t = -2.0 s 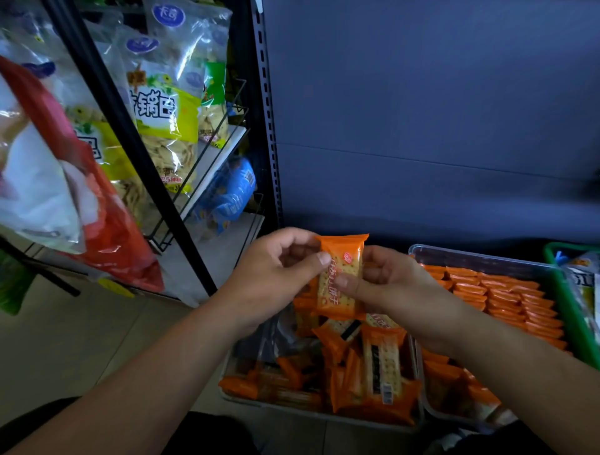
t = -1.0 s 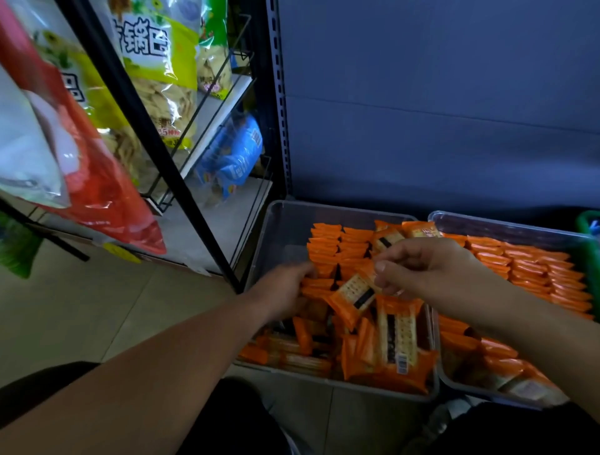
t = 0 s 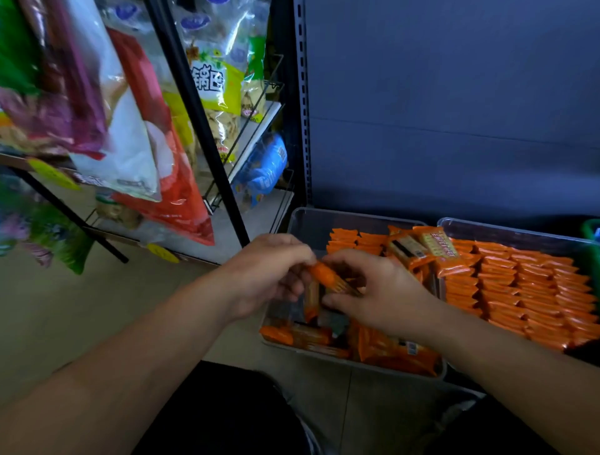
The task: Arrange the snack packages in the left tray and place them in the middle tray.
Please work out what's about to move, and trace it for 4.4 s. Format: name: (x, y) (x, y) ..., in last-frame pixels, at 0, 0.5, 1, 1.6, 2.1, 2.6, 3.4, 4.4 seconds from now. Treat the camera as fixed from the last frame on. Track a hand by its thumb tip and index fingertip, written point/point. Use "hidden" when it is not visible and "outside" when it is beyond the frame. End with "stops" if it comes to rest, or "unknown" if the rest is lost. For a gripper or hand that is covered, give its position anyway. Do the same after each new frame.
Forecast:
small stack of orange cracker packets: (337, 280) (337, 280) (335, 285) (321, 288) (320, 290) (325, 295) (331, 284) (332, 275)
orange cracker packet: (333, 280) (367, 258) (391, 252) (390, 258) (392, 253) (391, 252) (392, 247) (400, 249)
left hand: (316, 259)/(315, 261) (332, 292)/(331, 281) (345, 304)/(329, 300) (304, 274)/(299, 272) (314, 316)/(310, 316) (323, 304)/(317, 284) (344, 300)/(328, 285) (338, 288)/(322, 261)
right hand: (325, 297)/(318, 268) (361, 257)/(362, 251) (385, 252)/(382, 245) (383, 257)/(379, 248) (385, 255)/(382, 248) (382, 252)/(377, 245) (386, 251)/(381, 243) (393, 251)/(390, 244)

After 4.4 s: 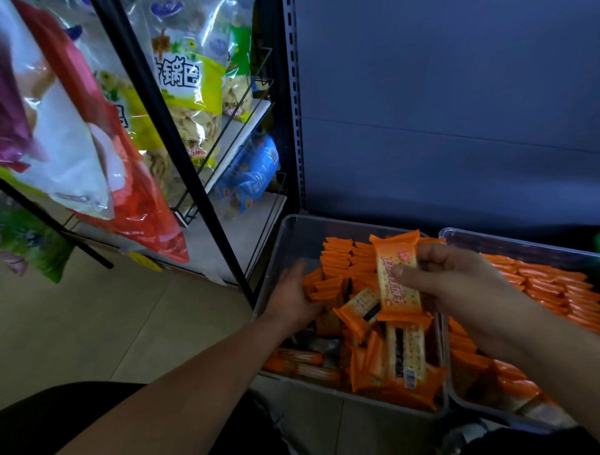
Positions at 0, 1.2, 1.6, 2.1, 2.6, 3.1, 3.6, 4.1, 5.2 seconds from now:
small stack of orange cracker packets: (324, 290) (330, 301) (334, 296) (333, 297) (334, 294) hidden hidden hidden hidden
orange cracker packet: (398, 277) (400, 279) (399, 281) (400, 288) (400, 290) (408, 291) (390, 282) (385, 269) (336, 275)
orange cracker packet: (361, 310) (361, 310) (361, 310) (361, 310) (361, 310) (350, 298) (356, 259) (359, 251) (325, 273)
left hand: (331, 304)/(314, 273) (324, 322)/(325, 300) (330, 304)/(315, 308) (319, 313)/(318, 311) (329, 291)/(326, 299) (345, 281)/(340, 292) (339, 274)/(338, 269) (361, 268)/(347, 247) (323, 283)/(322, 253)
right hand: (390, 273)/(387, 263) (392, 274)/(389, 265) (392, 274)/(390, 264) (394, 286)/(392, 274) (393, 287)/(396, 276) (397, 281)/(402, 270) (386, 269)/(387, 263) (384, 257)/(377, 252) (327, 266)/(327, 250)

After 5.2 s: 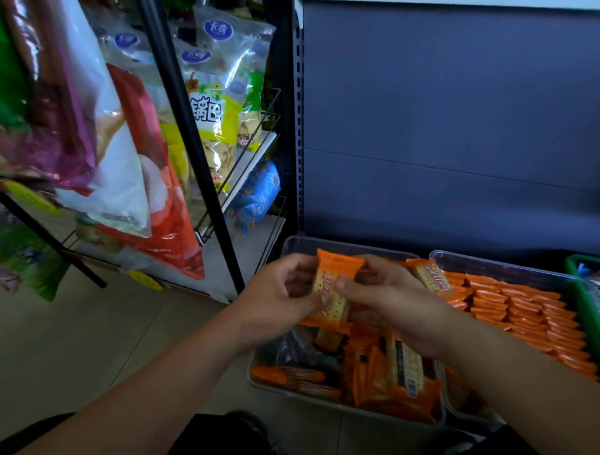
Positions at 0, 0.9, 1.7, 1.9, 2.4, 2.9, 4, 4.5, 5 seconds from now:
orange cracker packet: (343, 291) (306, 268) (314, 261) (314, 261) (314, 261) (314, 261) hidden hidden hidden
orange cracker packet: (333, 289) (306, 276) (315, 279) (315, 279) (315, 279) (315, 279) hidden hidden hidden
orange cracker packet: hidden hidden (324, 332) (367, 323) (383, 327) (392, 308) (407, 264) (414, 266) (387, 276)
orange cracker packet: (302, 374) (302, 374) (302, 374) (302, 374) (317, 380) (317, 337) (379, 261) (399, 283) (384, 283)
orange cracker packet: (298, 385) (298, 385) (298, 385) (298, 385) (298, 385) (309, 351) (351, 260) (368, 268) (382, 291)
left hand: (330, 299)/(328, 270) (273, 320)/(273, 303) (331, 295)/(316, 305) (328, 322)/(312, 333) (330, 379)/(326, 382) (319, 355)/(321, 344) (363, 261)/(373, 253) (361, 259)/(367, 266) (383, 285)/(383, 254)
right hand: (335, 282)/(333, 268) (301, 278)/(308, 259) (323, 326)/(322, 307) (358, 317)/(366, 303) (381, 323)/(381, 305) (386, 307)/(388, 297) (409, 239)/(396, 246) (396, 255)/(399, 251) (372, 257)/(368, 254)

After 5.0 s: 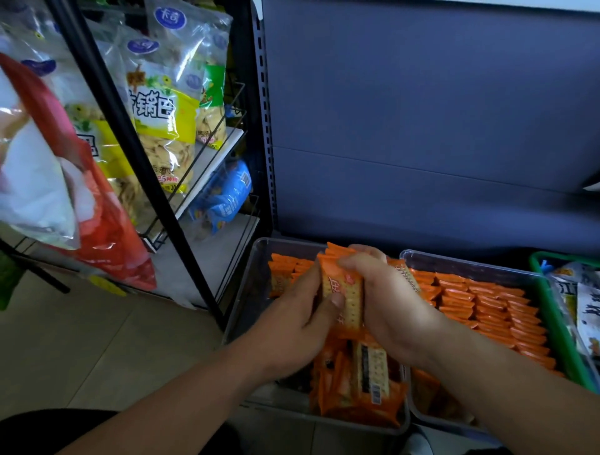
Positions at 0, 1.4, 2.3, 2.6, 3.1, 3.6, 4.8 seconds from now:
orange cracker packet: (349, 281) (273, 277) hidden hidden hidden hidden hidden
orange cracker packet: (345, 289) (268, 285) hidden hidden hidden hidden hidden
orange cracker packet: (341, 298) (268, 297) hidden hidden hidden hidden hidden
orange cracker packet: (365, 282) (365, 282) (371, 282) (371, 279) (375, 275) (368, 251) (276, 302)
orange cracker packet: (396, 281) (396, 281) (403, 284) (402, 281) (419, 272) (410, 263) (281, 292)
left hand: (342, 292)/(344, 258) (247, 309)/(245, 288) (361, 279)/(346, 279) (379, 283)/(353, 262) (387, 290)/(375, 273) (385, 280)/(357, 266) (240, 329)/(239, 301)
right hand: (333, 262)/(333, 258) (266, 296)/(273, 259) (405, 272)/(415, 270) (403, 294)/(406, 265) (424, 273)/(421, 260) (435, 264)/(425, 245) (280, 299)/(283, 281)

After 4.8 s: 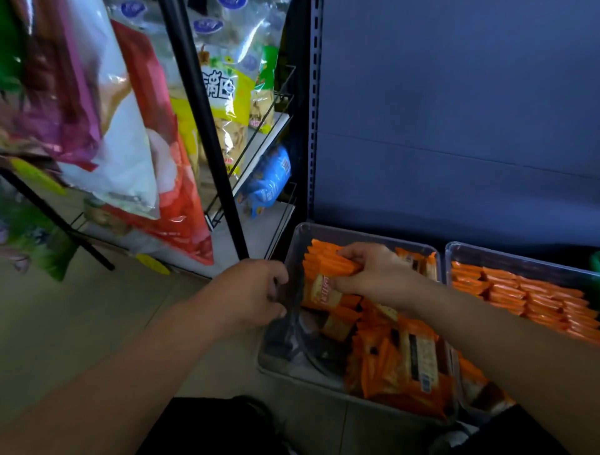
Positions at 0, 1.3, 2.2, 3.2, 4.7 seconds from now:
orange cracker packet: (421, 359) (420, 369) (449, 296) hidden hidden
orange cracker packet: (387, 361) (387, 363) (400, 276) (312, 317) hidden
orange cracker packet: hidden hidden (432, 379) (407, 374) (444, 321)
orange cracker packet: hidden hidden hidden (373, 371) (392, 334)
left hand: (288, 310)/(286, 283) (388, 317)/(381, 314) (394, 271)/(387, 253) (306, 320)/(319, 303) (386, 323)/(383, 300)
right hand: (328, 283)/(331, 266) (394, 339)/(422, 330) (451, 272)/(438, 263) (392, 389)/(385, 339) (423, 304)/(414, 280)

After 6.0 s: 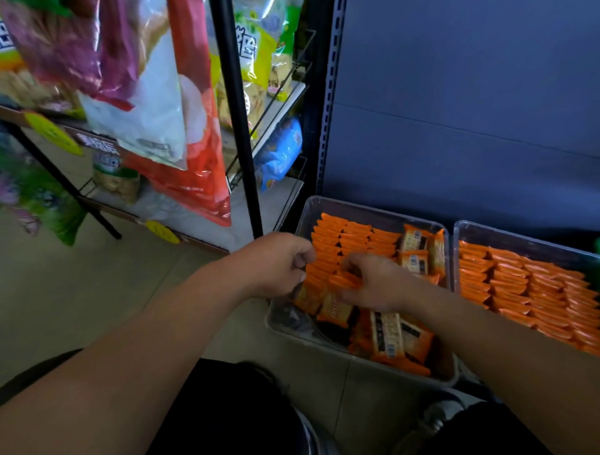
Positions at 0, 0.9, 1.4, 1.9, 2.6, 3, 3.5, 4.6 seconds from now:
orange cracker packet: (386, 335) (387, 329) (384, 316) (381, 270) (332, 259) (312, 298) (307, 310) (307, 310)
orange cracker packet: hidden (407, 286) (399, 281) (420, 255) (395, 259) (343, 307) (340, 321) (340, 321)
orange cracker packet: hidden (415, 307) (415, 307) (415, 307) (415, 307) (408, 311) (399, 317) (458, 279)
left hand: (302, 271)/(313, 258) (383, 303)/(378, 284) (396, 303)/(383, 300) (405, 256)/(382, 258) (325, 262)/(334, 236) (303, 295)/(304, 295) (315, 275)/(322, 279) (431, 272)/(447, 249)
right hand: (335, 294)/(338, 272) (409, 278)/(413, 265) (409, 284)/(415, 256) (430, 264)/(443, 252) (415, 248)/(404, 242) (337, 304)/(341, 298) (374, 295)/(368, 279) (457, 262)/(435, 266)

